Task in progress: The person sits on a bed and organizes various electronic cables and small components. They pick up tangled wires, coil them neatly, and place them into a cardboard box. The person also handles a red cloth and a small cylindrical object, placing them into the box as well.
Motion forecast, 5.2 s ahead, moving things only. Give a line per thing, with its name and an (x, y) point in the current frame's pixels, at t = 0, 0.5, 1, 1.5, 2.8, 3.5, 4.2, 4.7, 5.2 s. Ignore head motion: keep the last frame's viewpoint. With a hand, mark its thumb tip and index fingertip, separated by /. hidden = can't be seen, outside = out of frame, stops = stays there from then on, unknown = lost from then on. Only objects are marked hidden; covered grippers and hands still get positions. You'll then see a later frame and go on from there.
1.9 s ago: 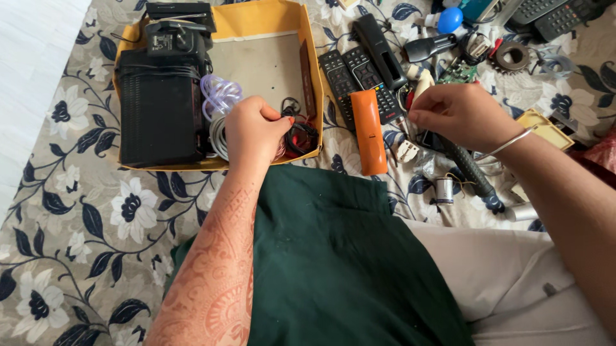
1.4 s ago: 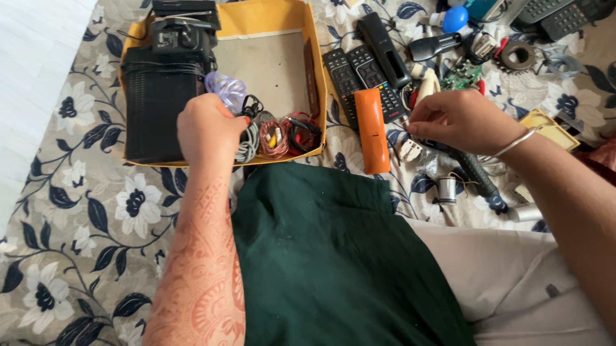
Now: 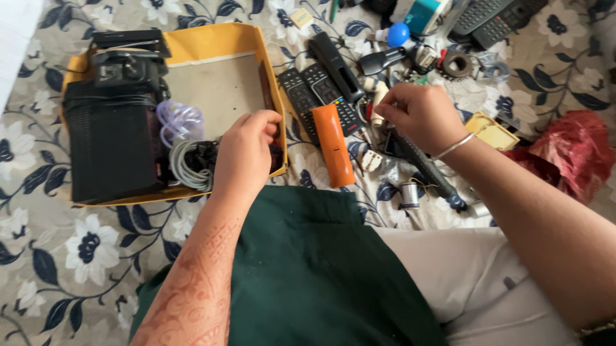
black cable with red and white plugs: (424, 58) (424, 58) (424, 58) (424, 58) (424, 58) (428, 51) (383, 48) (331, 132) (217, 128)
left hand: (264, 129)/(276, 115) (281, 118)/(272, 120) (276, 131)/(274, 123) (281, 131)/(278, 126) (288, 135)/(285, 130) (288, 137)/(285, 131) (290, 132)/(290, 129) (312, 131)/(320, 132) (212, 130)/(210, 142)
right hand: (381, 111)/(384, 108) (384, 87)/(408, 91) (495, 79)/(507, 77) (422, 79)/(425, 72) (430, 85)/(421, 76) (435, 79)/(436, 53) (407, 36)/(416, 24) (352, 115)/(348, 101) (370, 110)/(367, 110)

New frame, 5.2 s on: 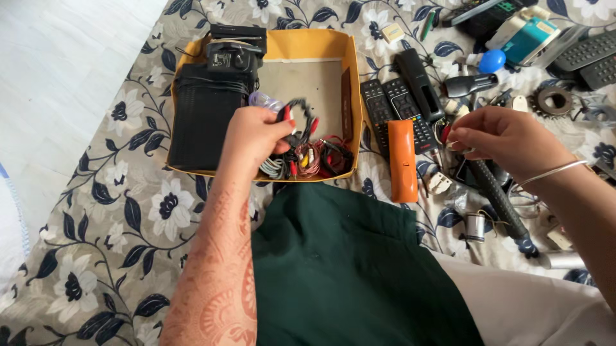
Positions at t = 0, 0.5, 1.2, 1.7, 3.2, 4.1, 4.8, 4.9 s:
black cable with red and white plugs: (298, 123) (327, 150) (320, 150) (310, 148) stops
small grey coiled cable: (524, 201) (524, 201) (524, 201) (524, 201) (448, 206) (439, 203) (446, 206) (445, 208)
left hand: (293, 124)/(288, 134) (313, 149)/(310, 141) (315, 137)/(308, 137) (313, 113)/(307, 112) (472, 198)/(468, 186) (439, 174)/(440, 177) (447, 174)/(447, 175) (450, 179)/(450, 179)
right hand: (457, 132)/(451, 131) (441, 150)/(434, 147) (500, 128)/(498, 116) (601, 194)/(615, 185) (477, 191)/(469, 196) (462, 192)/(450, 183) (438, 208)/(441, 219) (439, 212)/(441, 222)

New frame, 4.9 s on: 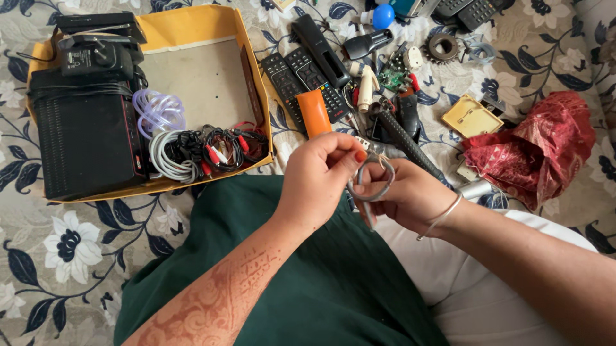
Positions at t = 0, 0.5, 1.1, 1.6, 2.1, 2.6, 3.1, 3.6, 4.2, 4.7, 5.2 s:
small grey coiled cable: (372, 178) (378, 201) (346, 146) (365, 162) (381, 179) (371, 173) (380, 160) (381, 165) (372, 162) (183, 129) (177, 155)
left hand: (360, 153)/(361, 153) (379, 179)/(379, 173) (330, 132)/(330, 139) (349, 146)/(343, 147) (368, 160)/(361, 165) (355, 152)/(346, 154) (374, 155)/(363, 157) (378, 162)/(387, 168) (365, 161)/(370, 172) (168, 118)/(181, 128) (168, 143)/(166, 148)
right hand: (358, 188)/(364, 197) (367, 202)/(370, 208) (379, 172)/(365, 163) (390, 151)/(371, 160) (387, 157)/(380, 176) (377, 170)/(356, 175) (385, 154)/(373, 152) (386, 163)/(373, 146) (375, 165)/(365, 140) (372, 177)/(365, 169) (370, 181)/(362, 173)

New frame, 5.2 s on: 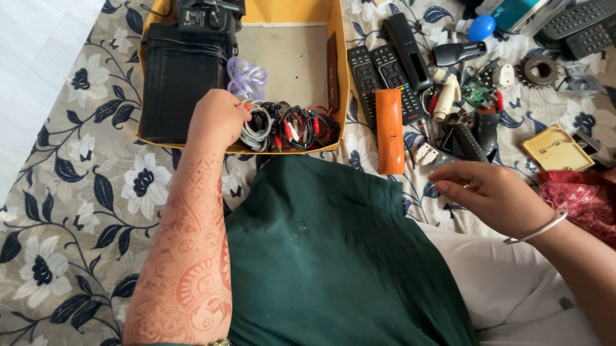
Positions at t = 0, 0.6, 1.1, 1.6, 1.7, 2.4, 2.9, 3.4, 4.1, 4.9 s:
small grey coiled cable: (255, 122) (260, 133) (270, 117) stops
red patterned cloth: (583, 195) (583, 195) (583, 195) (583, 195) (583, 195) (583, 195) outside outside (603, 204) (477, 187)
silver cylindrical capacitor with wires: hidden (463, 197) (463, 197) (463, 197) (463, 197) (463, 197) (463, 197) (463, 197) (449, 173) (431, 144)
left hand: (249, 110)/(245, 114) (269, 127)/(256, 136) (347, 110)/(332, 114) (348, 112)/(336, 113) (349, 112)/(337, 114) (356, 125)/(349, 119) (356, 127)/(349, 120) (377, 142)/(370, 138) (387, 162)/(380, 158) (446, 153)/(435, 133)
right hand: (442, 189)/(432, 179) (485, 158)/(481, 149) (536, 113)/(534, 115) (528, 139)/(544, 147) (565, 133)/(584, 133) (588, 176)/outside outside outside (462, 201)/(470, 197) (471, 150)/(473, 120)

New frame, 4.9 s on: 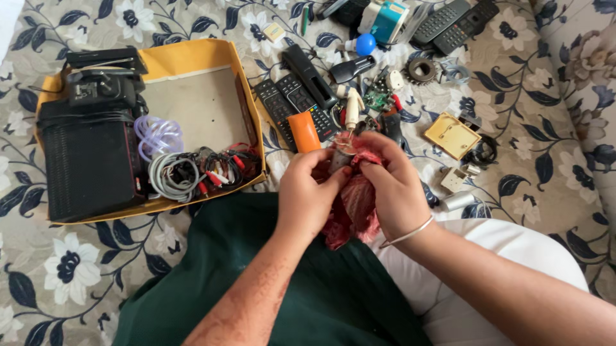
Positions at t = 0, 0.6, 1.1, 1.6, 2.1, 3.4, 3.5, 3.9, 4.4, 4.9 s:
red patterned cloth: (353, 202) (370, 184) (377, 200) (405, 172) (352, 185) (395, 172) (394, 167) (383, 177) (381, 213) (371, 243)
silver cylindrical capacitor with wires: (341, 160) (358, 167) (362, 178) (356, 183) (343, 160) (332, 159) (336, 160) (345, 169) (356, 164) (366, 165)
left hand: (344, 169)/(333, 154) (362, 180)/(354, 158) (353, 189)/(359, 166) (361, 196)/(349, 181) (352, 170)/(344, 154) (337, 170)/(324, 149) (338, 171)/(327, 148) (352, 180)/(338, 155) (361, 175)/(350, 158) (359, 174)/(355, 150)
right hand: (362, 162)/(358, 136) (410, 115)/(398, 116) (366, 144)/(378, 154) (424, 92)/(420, 106) (354, 152)/(347, 144) (373, 147)/(378, 135) (373, 153)/(374, 138) (352, 177)/(357, 149) (380, 154)/(351, 155) (373, 155)/(353, 159)

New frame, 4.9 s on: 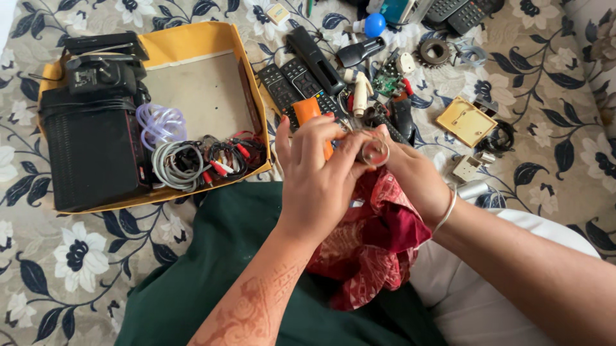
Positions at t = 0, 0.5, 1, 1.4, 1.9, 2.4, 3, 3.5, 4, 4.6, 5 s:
red patterned cloth: (371, 235) (399, 170) (502, 139) stops
silver cylindrical capacitor with wires: (372, 152) (292, 110) (320, 137) (344, 164) (351, 166) (353, 166) (364, 170) (365, 161) (355, 152) (338, 150) (337, 148)
left hand: (365, 161)/(360, 135) (275, 117)/(300, 112) (300, 131)/(327, 126) (327, 151)/(355, 174) (339, 152)/(358, 177) (341, 154)/(353, 175) (356, 161)/(366, 175) (372, 174)/(355, 156) (357, 160)/(350, 161) (321, 143)/(342, 150) (339, 139)/(351, 140)
right hand: (380, 141)/(359, 146) (408, 108)/(412, 108) (458, 107)/(479, 75) (376, 144)/(370, 130) (383, 142)/(386, 130) (400, 135)/(389, 128) (392, 129)/(396, 131) (391, 127)/(402, 121) (380, 146)/(378, 133) (355, 158)/(344, 146) (356, 150)/(363, 141)

